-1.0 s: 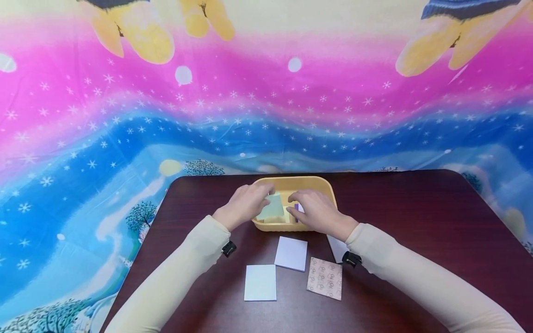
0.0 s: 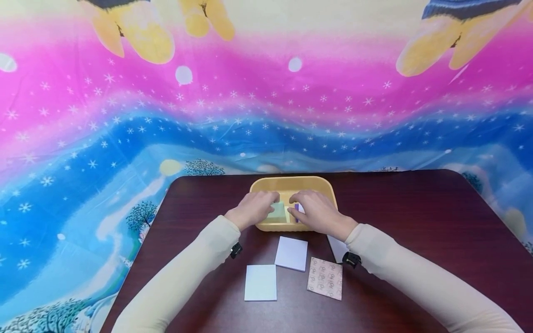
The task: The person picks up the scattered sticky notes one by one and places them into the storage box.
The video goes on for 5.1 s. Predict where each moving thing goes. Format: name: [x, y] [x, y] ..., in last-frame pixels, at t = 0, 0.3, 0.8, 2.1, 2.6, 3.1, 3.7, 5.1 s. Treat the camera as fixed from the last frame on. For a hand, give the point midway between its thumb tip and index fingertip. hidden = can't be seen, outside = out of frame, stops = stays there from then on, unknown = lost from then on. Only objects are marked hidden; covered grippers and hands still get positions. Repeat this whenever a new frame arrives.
left hand: [279, 207] [279, 208] [283, 206] [288, 204] [292, 205] [298, 207] [303, 212] [314, 219]
right hand: [292, 207] [292, 208] [293, 207] [296, 206] [299, 205] [303, 205] [312, 206] [332, 207]

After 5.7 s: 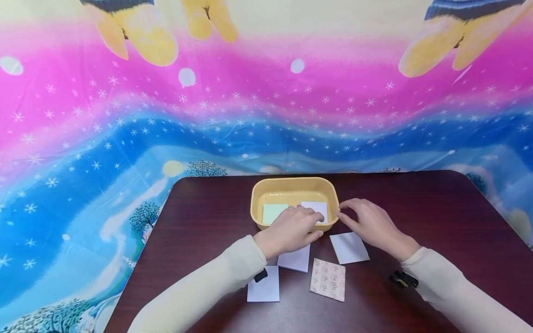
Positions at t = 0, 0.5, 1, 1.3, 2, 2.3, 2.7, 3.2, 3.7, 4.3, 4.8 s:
white sticky note pad with green edge: [349, 248] [349, 248] [349, 248] [349, 248] [351, 249] [353, 247] [353, 244] [353, 242] [354, 241] [354, 239] [353, 236]
left hand: [326, 227] [329, 232] [332, 238] [334, 240] [332, 241] [332, 241] [331, 241] [330, 241] [332, 239] [333, 236] [331, 233]
right hand: [341, 212] [348, 224] [347, 235] [348, 242] [349, 245] [350, 243] [350, 238] [352, 231] [352, 231] [352, 228] [352, 226]

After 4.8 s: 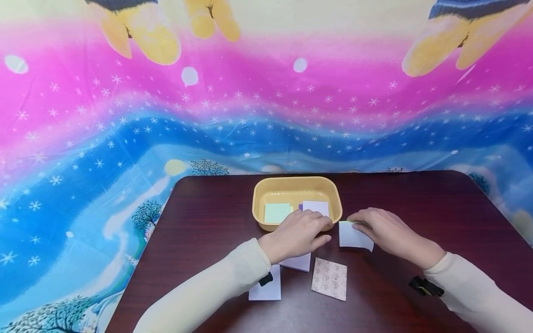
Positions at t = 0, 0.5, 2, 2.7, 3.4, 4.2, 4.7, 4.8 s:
white sticky note pad with green edge: [356, 235] [354, 233] [344, 217] [336, 210] [325, 204] [318, 201] [316, 204] [316, 205]
left hand: [333, 233] [332, 227] [318, 216] [311, 212] [304, 208] [298, 204] [294, 204] [293, 204]
right hand: [354, 226] [352, 223] [343, 208] [338, 201] [326, 194] [320, 191] [316, 193] [316, 195]

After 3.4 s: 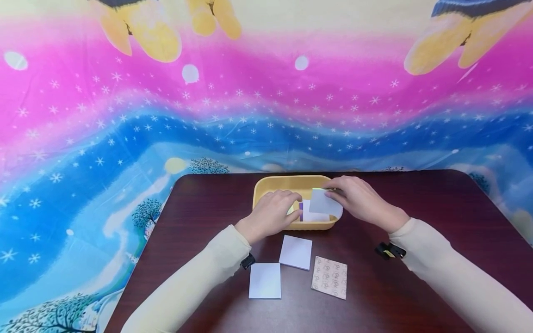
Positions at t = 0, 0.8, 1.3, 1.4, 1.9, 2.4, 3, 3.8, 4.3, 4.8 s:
white sticky note pad with green edge: [326, 203] [319, 200] [317, 203] [317, 204] [315, 207] stops
left hand: [304, 207] [298, 203] [295, 203] stops
right hand: [327, 192] [320, 190] [317, 192] [316, 193] [314, 197] [312, 198] [310, 200] [307, 199] [305, 200] [303, 202]

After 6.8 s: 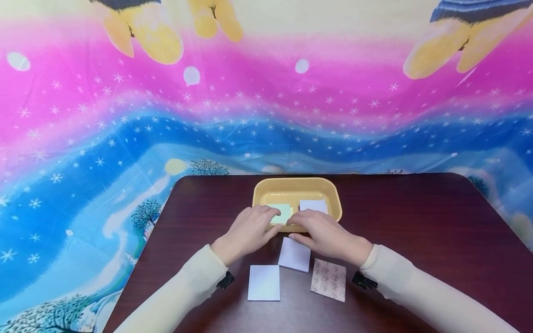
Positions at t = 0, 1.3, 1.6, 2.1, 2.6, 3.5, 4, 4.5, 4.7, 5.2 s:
pale blue sticky note pad: [264, 283] [264, 283] [264, 283] [264, 283] [263, 283] [261, 271] [264, 261] [263, 254] [263, 252] [261, 247]
left hand: [283, 221] [275, 242] [273, 256] [270, 274] [269, 279] [268, 263] [270, 255] [268, 249] [268, 247] [267, 241]
right hand: [291, 233] [287, 249] [286, 251] [286, 252] [286, 251] [285, 247] [287, 245] [287, 242] [286, 241] [285, 237]

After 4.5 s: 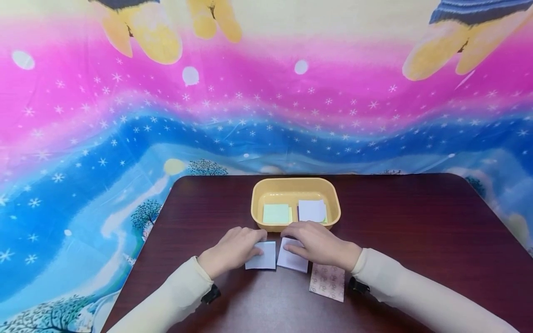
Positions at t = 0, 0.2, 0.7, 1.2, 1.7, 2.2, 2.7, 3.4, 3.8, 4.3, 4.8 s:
pale blue sticky note pad: [261, 255] [261, 253] [259, 248] [260, 240] [261, 233] [265, 225] [268, 217] [271, 209] [275, 206] [280, 208] [282, 212]
left hand: [266, 250] [266, 248] [265, 242] [264, 236] [266, 229] [269, 221] [272, 212] [276, 202] [280, 199] [286, 202] [288, 207]
right hand: [285, 243] [284, 243] [283, 238] [284, 231] [286, 225] [289, 220] [293, 215] [298, 208] [300, 207] [305, 206] [306, 208]

